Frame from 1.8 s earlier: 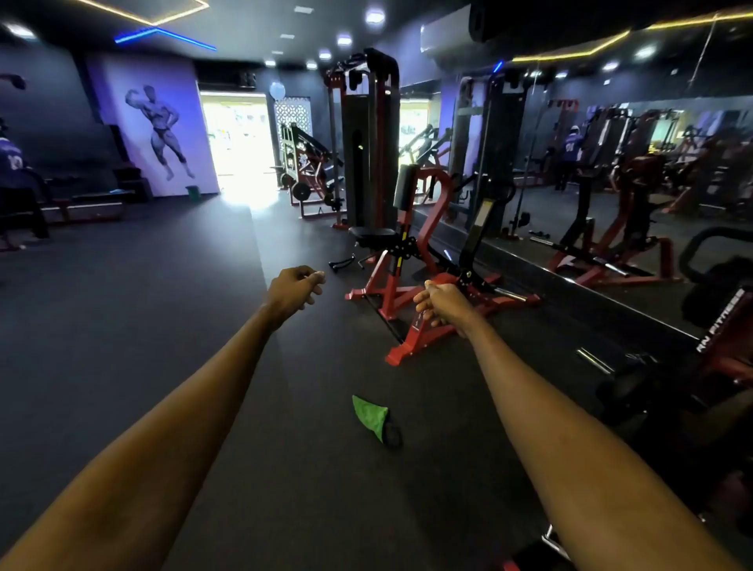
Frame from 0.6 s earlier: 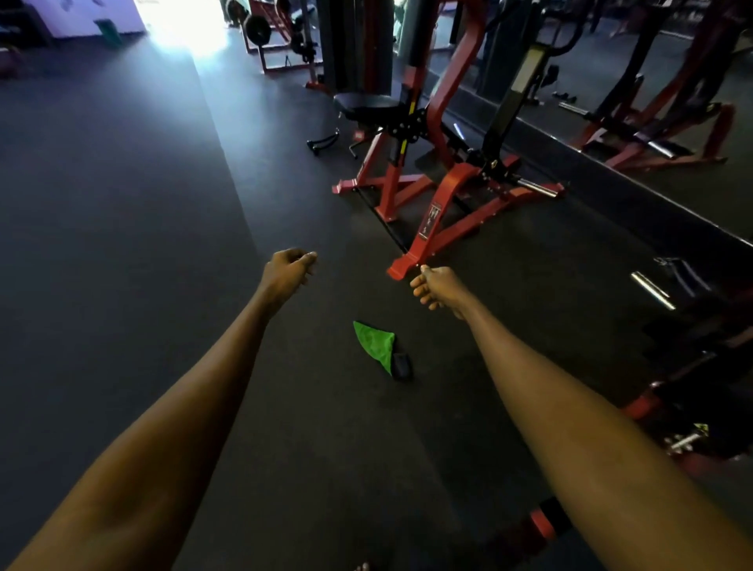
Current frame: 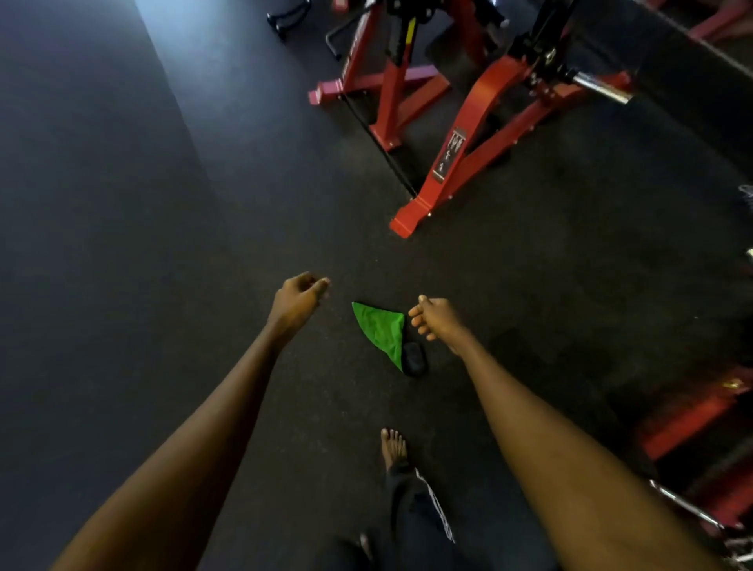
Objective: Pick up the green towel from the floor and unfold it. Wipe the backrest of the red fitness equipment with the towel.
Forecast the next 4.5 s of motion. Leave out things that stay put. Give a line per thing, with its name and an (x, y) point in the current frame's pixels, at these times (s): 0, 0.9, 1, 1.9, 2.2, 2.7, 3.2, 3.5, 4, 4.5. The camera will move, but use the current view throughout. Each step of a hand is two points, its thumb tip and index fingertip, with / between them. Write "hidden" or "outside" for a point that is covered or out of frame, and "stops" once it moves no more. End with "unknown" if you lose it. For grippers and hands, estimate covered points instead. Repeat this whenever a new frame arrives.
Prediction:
green towel with dark backing: (387, 334) (387, 334) (384, 332) (387, 204) (404, 8) outside outside outside outside outside
left hand: (325, 280)/(327, 292) (355, 301)/(356, 304) (355, 302)/(357, 304) (327, 118)/(329, 127) outside outside outside outside outside outside
right hand: (422, 298)/(413, 317) (393, 345)/(406, 349) (393, 349)/(403, 349) (398, 156)/(397, 155) outside outside outside outside outside outside

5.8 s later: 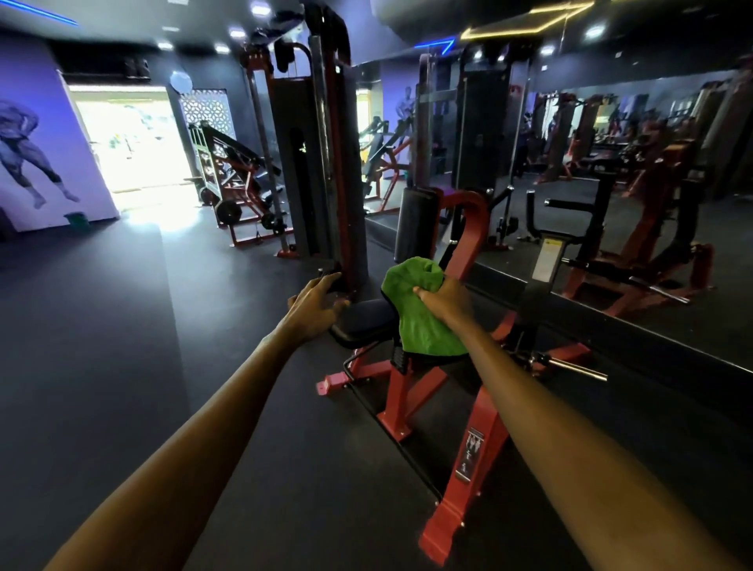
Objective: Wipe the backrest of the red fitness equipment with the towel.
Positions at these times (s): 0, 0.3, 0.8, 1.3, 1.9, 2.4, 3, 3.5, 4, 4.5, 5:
green towel with dark backing: (420, 308) (411, 277) (397, 240) (424, 211) (409, 213) (415, 212) (414, 221) (420, 222) (424, 208) stops
left hand: (348, 303)/(337, 273) (341, 263)/(337, 246) (347, 220)/(350, 210) (390, 198)/(395, 191) (407, 193)/(414, 191) (410, 192)/(421, 188) (410, 193)/(421, 187) (413, 192)/(422, 188) stops
right hand: (412, 288)/(426, 283) (404, 257)/(416, 258) (393, 226)/(405, 227) (425, 200)/(436, 198) (398, 215)/(413, 202) (411, 207)/(428, 200) (412, 214)/(431, 211) (417, 216)/(436, 218) (423, 200)/(440, 199) (420, 204)/(437, 199) (425, 201)/(441, 196)

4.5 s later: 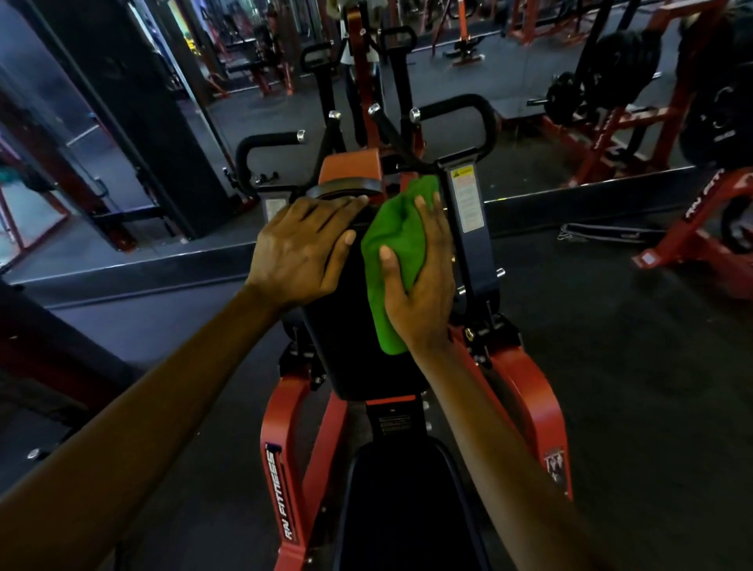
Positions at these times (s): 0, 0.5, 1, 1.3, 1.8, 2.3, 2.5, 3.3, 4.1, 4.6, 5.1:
green towel with dark backing: (400, 259) (409, 260) (416, 330) (414, 372) (407, 264) (389, 304) (394, 273) (390, 314) (352, 344) (366, 351) (377, 347)
left hand: (346, 224)/(353, 192) (345, 225)/(354, 193) (350, 229)/(353, 192) (350, 229)/(351, 193) (350, 228)/(351, 193) (343, 228)/(357, 193) (341, 227)/(354, 193) (327, 233)/(341, 195) (381, 243)/(415, 195) (382, 238)/(415, 194) (345, 242)/(361, 197)
right hand: (391, 255)/(428, 212) (404, 237)/(435, 198) (426, 300)/(439, 278) (427, 351)/(442, 330) (405, 231)/(440, 199) (355, 306)/(375, 263) (358, 278)/(385, 228) (371, 306)/(395, 261) (322, 355)/(315, 314) (349, 338)/(387, 307) (362, 329)/(399, 298)

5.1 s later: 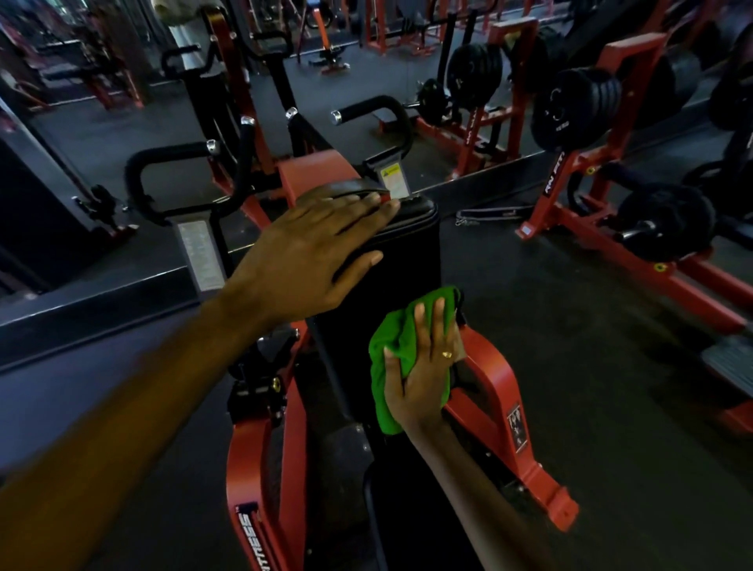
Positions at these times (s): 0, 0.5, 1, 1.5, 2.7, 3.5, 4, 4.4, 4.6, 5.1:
green towel with dark backing: (412, 353) (422, 325) (380, 242) (366, 251) (329, 288) hidden hidden hidden (397, 242) (419, 368)
left hand: (374, 247)/(382, 196) (373, 240)/(364, 193) (375, 359)/(375, 317) (386, 357)/(376, 314) (410, 370)/(381, 337) (411, 370)/(380, 338) (413, 371)/(386, 339) (403, 377)/(383, 341) (374, 383)/(368, 335) (351, 293)/(373, 248)
right hand: (389, 339)/(422, 297) (405, 305)/(437, 262) (305, 238)/(288, 191) (287, 279)/(254, 223) (316, 373)/(301, 346) unknown

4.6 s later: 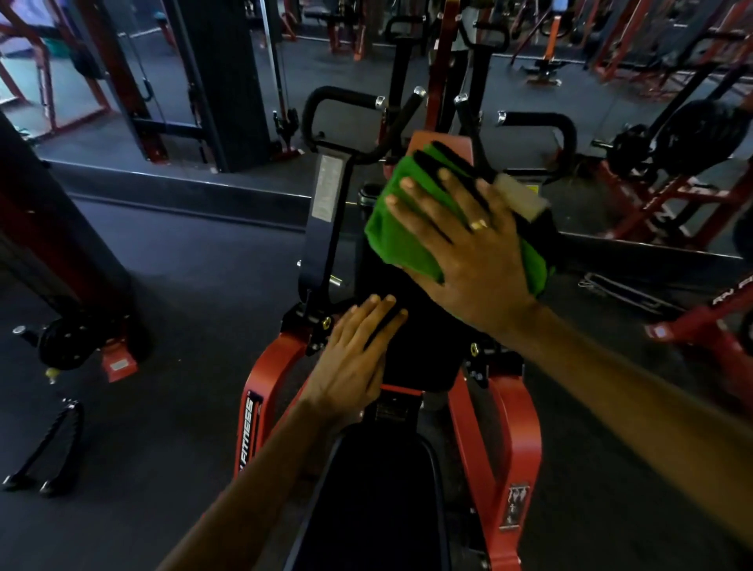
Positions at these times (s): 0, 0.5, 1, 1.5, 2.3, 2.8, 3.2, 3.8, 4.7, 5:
green towel with dark backing: (456, 226) (425, 357) (380, 360) (412, 373) (445, 339) (453, 329) (469, 284) (379, 324) (458, 329) (488, 256)
left hand: (380, 344)/(397, 301) (398, 254)/(436, 224) (401, 254)/(438, 226) (403, 257)/(439, 229) (403, 256)/(439, 229) (402, 258)/(438, 232) (410, 248)/(449, 209) (430, 239)/(482, 218) (436, 250)/(480, 220) (437, 250)/(476, 204)
right hand: (403, 251)/(406, 191) (382, 357)/(389, 318) (352, 363)/(331, 335) (387, 380)/(378, 344) (433, 320)/(485, 304) (448, 309)/(496, 295) (452, 274)/(507, 252) (342, 300)/(330, 274) (456, 310)/(501, 300) (493, 227)/(527, 201)

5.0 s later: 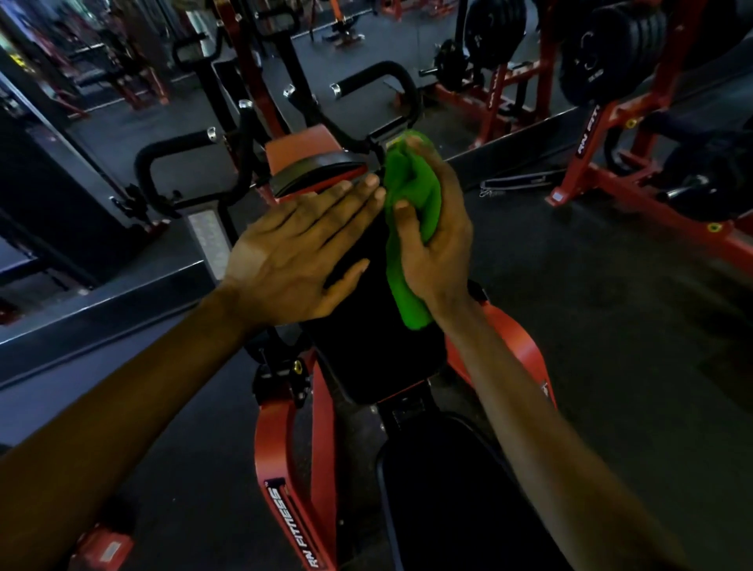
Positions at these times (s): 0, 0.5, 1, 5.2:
green towel with dark backing: (412, 226) (427, 341) (425, 363) (366, 313)
left hand: (363, 250)/(372, 186) (371, 242)/(383, 178) (395, 281)/(426, 230) (304, 314)/(301, 268)
right hand: (400, 197)/(415, 155) (416, 336)/(443, 305) (429, 348)/(457, 327) (362, 341)/(316, 320)

